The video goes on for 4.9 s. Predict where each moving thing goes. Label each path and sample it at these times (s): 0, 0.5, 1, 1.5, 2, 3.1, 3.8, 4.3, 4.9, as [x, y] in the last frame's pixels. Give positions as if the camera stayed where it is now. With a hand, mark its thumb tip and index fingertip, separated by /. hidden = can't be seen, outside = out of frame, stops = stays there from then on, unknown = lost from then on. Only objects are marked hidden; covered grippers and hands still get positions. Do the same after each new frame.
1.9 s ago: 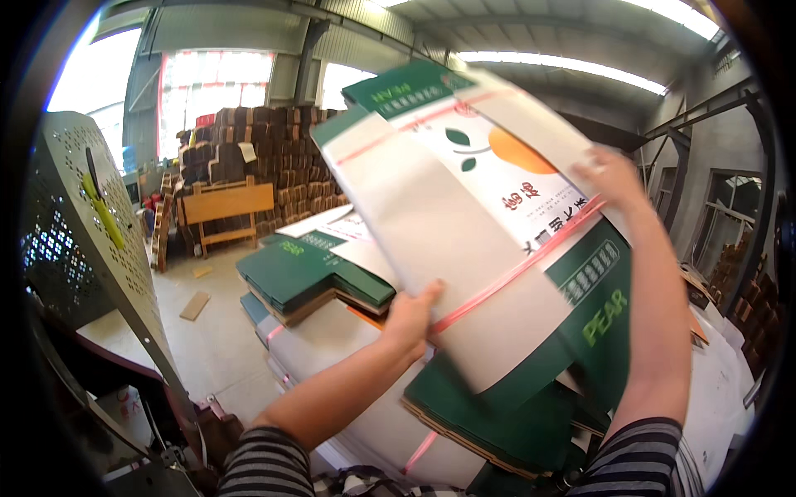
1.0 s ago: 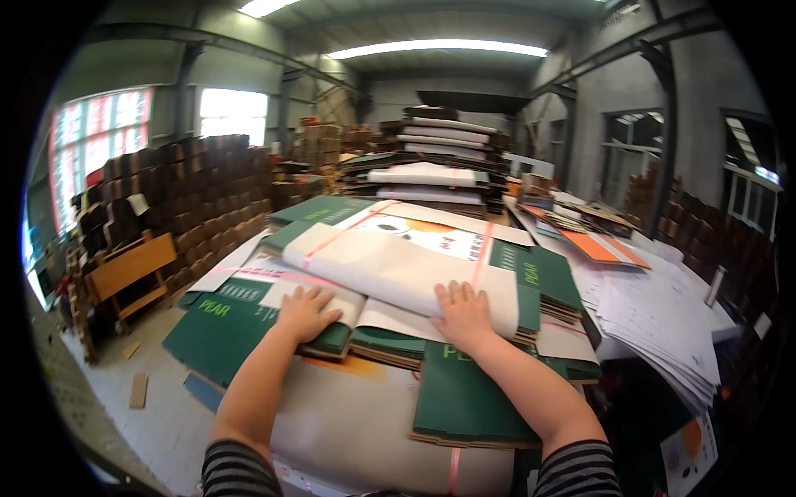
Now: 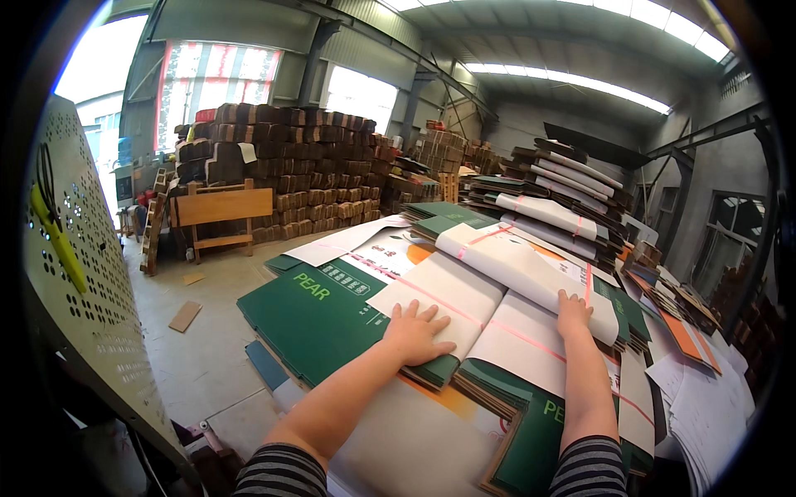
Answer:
strapped bundle of green cartons wrapped in paper: [522, 263] [523, 266] [539, 267] [546, 266] stops
left hand: [452, 347]/[447, 318] [443, 348]/[440, 317] [438, 347]/[440, 317] [450, 344]/[444, 315] [467, 442]/[472, 421] outside unknown
right hand: [565, 315]/[565, 296] [559, 307]/[558, 299] [552, 303]/[554, 289] [564, 440]/[582, 405] outside/[557, 469] unknown

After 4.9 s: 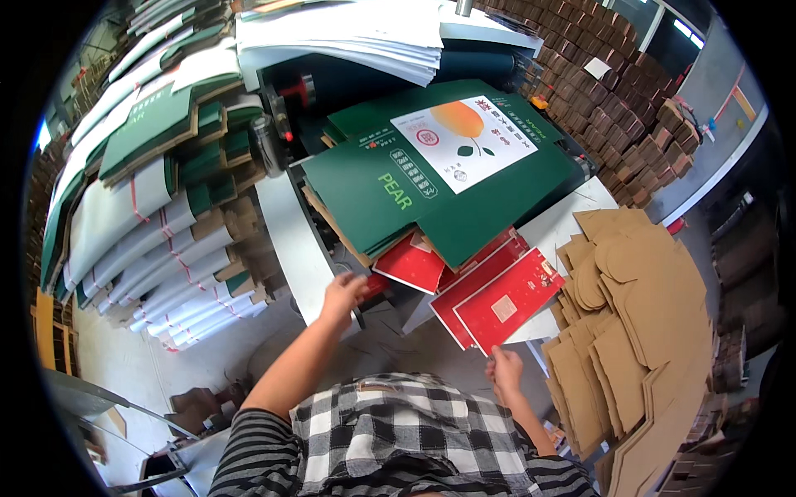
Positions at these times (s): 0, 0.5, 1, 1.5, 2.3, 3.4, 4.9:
stack of flat green pear cartons: [445, 162] [449, 163] [444, 153] [442, 146] [456, 150] [472, 156] [478, 174]
left hand: [363, 277]/[354, 272] [355, 235]/[358, 246] [342, 219]/[349, 229] [328, 210]/[346, 222] [400, 180]/[400, 188] [434, 234]/[427, 226] [414, 122]/[398, 137]
right hand: [494, 348]/[494, 354] [468, 252]/[461, 260] [483, 215]/[473, 225] [481, 206]/[474, 212] [539, 205]/[517, 204] [540, 221]/[529, 216] [546, 244]/[534, 242]

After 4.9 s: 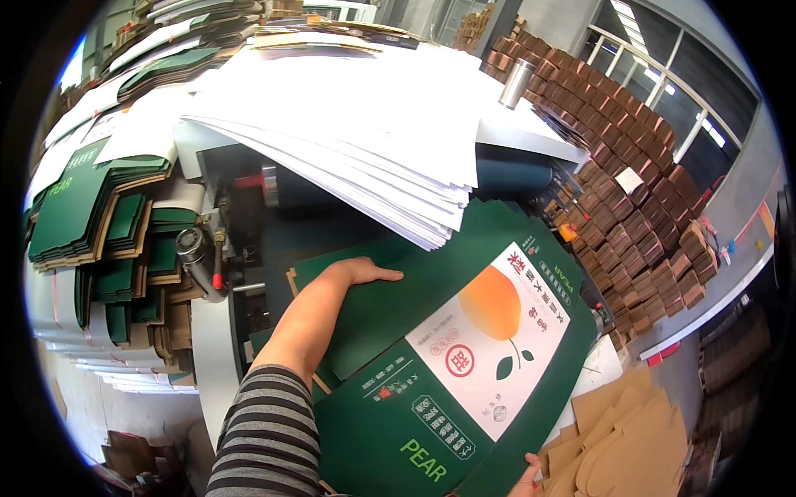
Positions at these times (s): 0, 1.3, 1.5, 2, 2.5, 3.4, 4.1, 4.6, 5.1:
stack of flat green pear cartons: [470, 354] [463, 355] [458, 360] [462, 362] [480, 370] [464, 351] stops
large white paper sheet with faint prints: [361, 109] [361, 109] [361, 109] [361, 109] [361, 109] [361, 109] [362, 104] [332, 80] [316, 65]
left hand: [400, 277]/[378, 281] [405, 290]/[380, 281] [395, 305]/[373, 285] [205, 313]/[207, 315] [180, 431]/[182, 430] [189, 472]/[189, 469] [197, 453]/[196, 450] [208, 473]/[207, 470] [227, 494]/[225, 490]
right hand: [527, 457]/[514, 445] [527, 448]/[527, 444] [528, 446]/[525, 440] [529, 438]/[517, 435] [548, 439]/[562, 432] [349, 160]/[371, 136] [353, 161]/[389, 137] [418, 144]/[416, 147] [390, 108]/[392, 109]

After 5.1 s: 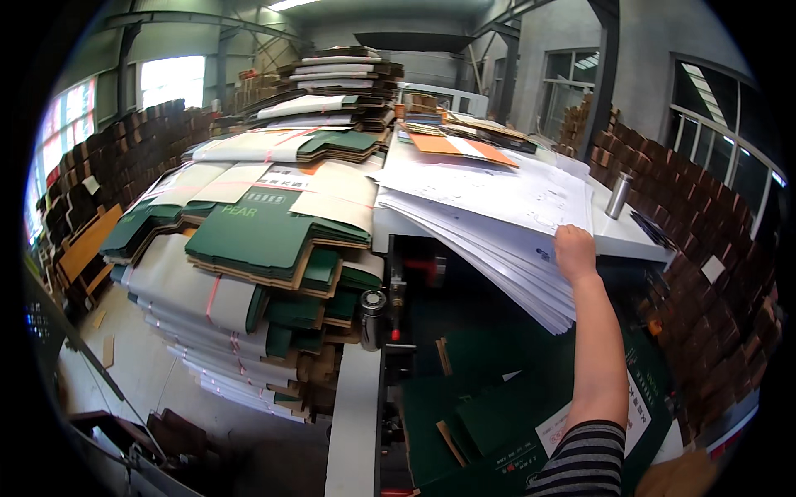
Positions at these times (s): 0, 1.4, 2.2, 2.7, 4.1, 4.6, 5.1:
large white paper sheet with faint prints: [491, 189] [308, 426] hidden hidden hidden hidden hidden
left hand: outside outside/[243, 495] unknown
right hand: [554, 240]/[555, 241] outside outside unknown

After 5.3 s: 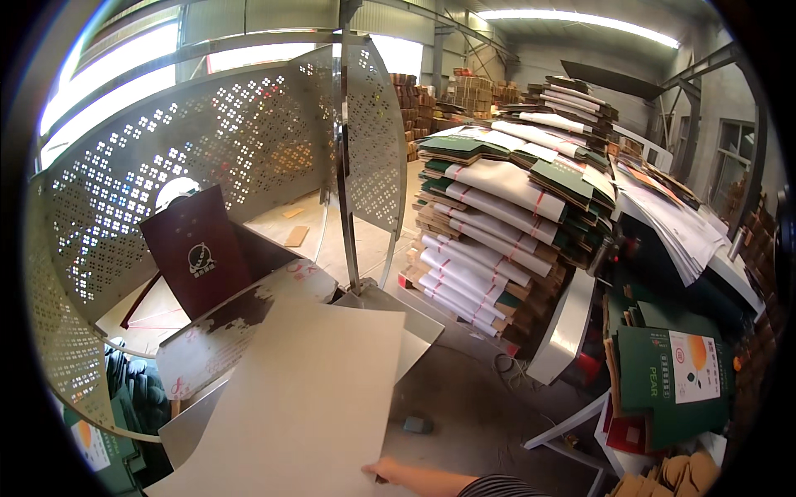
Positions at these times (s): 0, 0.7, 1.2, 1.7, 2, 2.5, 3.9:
large white paper sheet with faint prints: [298, 410] [284, 402] [285, 397] [290, 396] [284, 392] [286, 389] [281, 396]
left hand: outside outside/[196, 481] outside/[272, 485] outside/[266, 484] [282, 495]/[257, 475] [285, 483]/[269, 467] [248, 489]/[248, 486]
right hand: [363, 467]/[367, 469] [304, 473]/[304, 476] [316, 477]/[318, 482] [348, 447]/[352, 453] [342, 440]/[344, 445] [347, 433]/[347, 437] [341, 403]/[340, 403]

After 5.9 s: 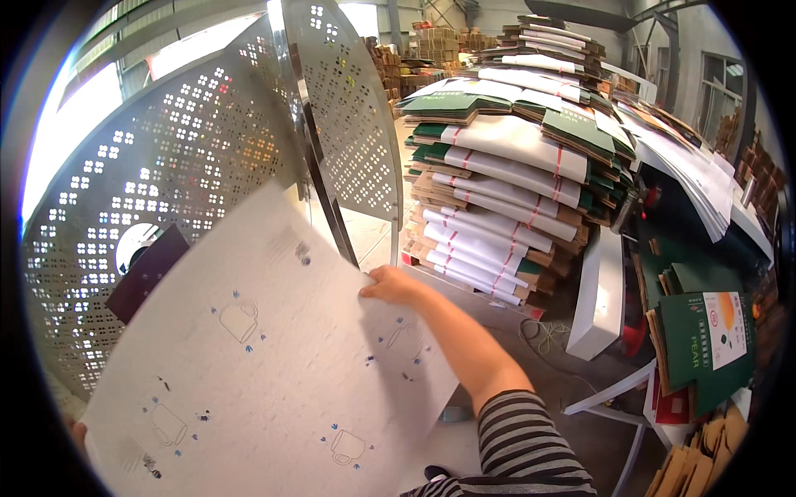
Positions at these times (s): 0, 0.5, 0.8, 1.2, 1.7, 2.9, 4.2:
large white paper sheet with faint prints: [267, 379] [312, 448] [314, 437] [318, 424] [329, 410] hidden hidden
right hand: [359, 296]/[368, 290] [398, 344]/[404, 337] [392, 343]/[394, 326] unknown

